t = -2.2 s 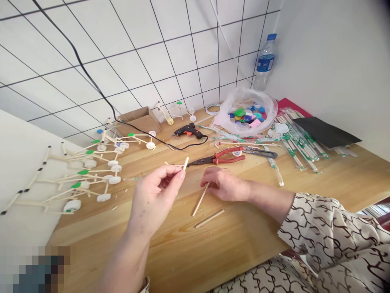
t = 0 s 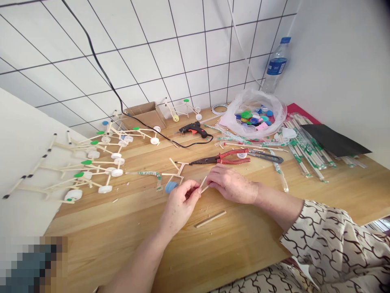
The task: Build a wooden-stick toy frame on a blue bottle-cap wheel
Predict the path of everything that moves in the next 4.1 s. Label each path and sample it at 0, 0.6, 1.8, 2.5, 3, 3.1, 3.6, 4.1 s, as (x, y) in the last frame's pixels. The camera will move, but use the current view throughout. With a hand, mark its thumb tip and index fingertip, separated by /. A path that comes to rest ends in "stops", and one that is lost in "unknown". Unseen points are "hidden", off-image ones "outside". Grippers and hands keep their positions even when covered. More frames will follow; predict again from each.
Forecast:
short wooden stick: (202, 185) (203, 187) (200, 187) (201, 188) (200, 188) (200, 188) (162, 162) (162, 158)
left hand: (201, 189)/(202, 193) (202, 189)/(204, 193) (199, 190)/(200, 195) (197, 190)/(199, 197) (198, 191)/(200, 195) (196, 190)/(199, 194) (162, 175)/(160, 169) (162, 163)/(160, 164)

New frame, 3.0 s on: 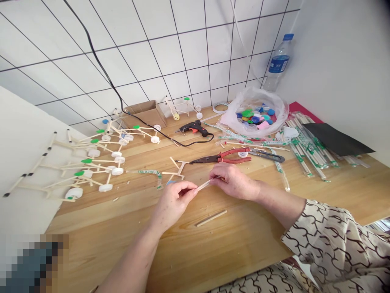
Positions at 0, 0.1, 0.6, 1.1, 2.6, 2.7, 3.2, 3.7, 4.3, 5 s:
short wooden stick: (200, 187) (200, 187) (162, 161) (163, 157) (167, 159) stops
longer wooden stick: (205, 185) (205, 185) (204, 193) stops
left hand: (198, 190)/(200, 194) (197, 189)/(199, 193) (162, 174)/(160, 168) (163, 162)/(161, 163) (167, 165)/(165, 167) stops

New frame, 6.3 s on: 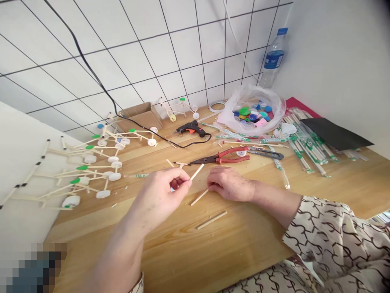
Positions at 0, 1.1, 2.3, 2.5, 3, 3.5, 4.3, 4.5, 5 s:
short wooden stick: (195, 174) (205, 177) (206, 177) (206, 177) (203, 175) (206, 179) stops
longer wooden stick: (202, 195) (209, 188) (216, 189) (216, 189) (214, 190) (213, 185) stops
left hand: (192, 182)/(190, 189) (203, 184)/(204, 190) (204, 184)/(205, 188) (204, 184)/(206, 188) (203, 182)/(205, 187) (206, 185)/(206, 192) stops
right hand: (211, 187)/(211, 190) (217, 181)/(215, 184) (252, 142)/(248, 145) (248, 138)/(245, 140) (226, 186)/(226, 187) (226, 176)/(225, 182) (221, 176)/(219, 180) (218, 179)/(217, 182) (219, 179)/(218, 183)

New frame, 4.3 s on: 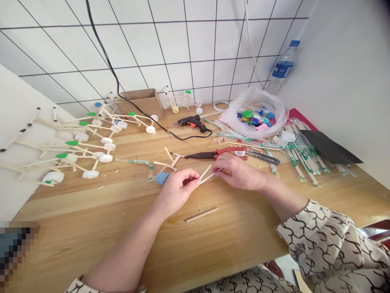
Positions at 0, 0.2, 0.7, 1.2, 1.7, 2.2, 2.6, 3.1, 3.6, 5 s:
longer wooden stick: (210, 177) (209, 177) (209, 178) (208, 178) (201, 161) (164, 133) (165, 140) (166, 141) (168, 143) (169, 145)
left hand: (202, 181)/(201, 183) (202, 181)/(202, 183) (200, 180)/(201, 184) (198, 179)/(202, 182) (187, 180)/(189, 180) (160, 148)/(157, 147) (158, 152)/(156, 154) (158, 156)/(156, 158) (160, 156)/(158, 159) (159, 157)/(156, 161)
right hand: (217, 172)/(215, 176) (213, 175)/(213, 178) (215, 175)/(213, 178) (216, 172)/(217, 178) (216, 161)/(213, 156) (205, 181)/(206, 175) (205, 183)/(207, 178) stops

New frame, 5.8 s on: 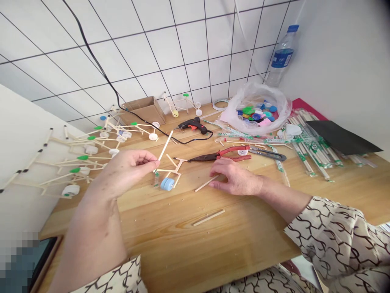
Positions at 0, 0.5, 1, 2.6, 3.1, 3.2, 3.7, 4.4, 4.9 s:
longer wooden stick: (165, 148) (166, 149) (167, 150) (168, 150) (168, 150) (168, 150) (191, 163) (204, 179) (202, 174)
right hand: (211, 185)/(213, 181) (210, 185)/(213, 181) (211, 185)/(213, 181) (211, 184)/(213, 181) (211, 184)/(213, 181) (211, 183)/(213, 180) (216, 171)/(207, 162) (212, 174)/(211, 178) (216, 167)/(216, 173)

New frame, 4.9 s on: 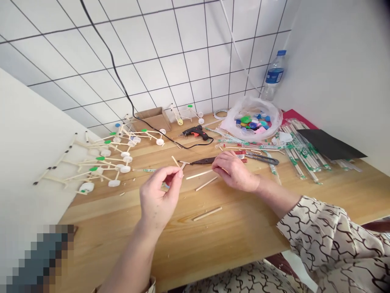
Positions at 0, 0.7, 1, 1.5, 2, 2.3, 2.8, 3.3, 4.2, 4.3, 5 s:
short wooden stick: (207, 183) (200, 177) (203, 180) (206, 182) (208, 183) (207, 183) (204, 179) (206, 176) (204, 178) (203, 177) (201, 175)
longer wooden stick: (202, 173) (212, 180) (209, 185) (209, 185) (210, 183) (209, 183) (208, 181) (211, 183) (208, 186) (208, 186) (204, 177)
left hand: (181, 174)/(183, 176) (197, 185)/(197, 188) (201, 186)/(201, 190) (203, 189)/(202, 193) (203, 190)/(202, 194) (203, 190)/(203, 194) (200, 185)/(200, 187) (198, 179)/(202, 181) (209, 188)/(213, 189) (209, 188)/(212, 190) (203, 180)/(202, 184)
right hand: (214, 168)/(214, 174) (224, 169)/(225, 177) (222, 174)/(223, 181) (221, 175)/(221, 181) (218, 173)/(218, 178) (218, 174)/(218, 178) (219, 174)/(219, 177) (222, 177)/(219, 181) (218, 185)/(214, 187) (217, 185)/(213, 187) (229, 164)/(229, 161)

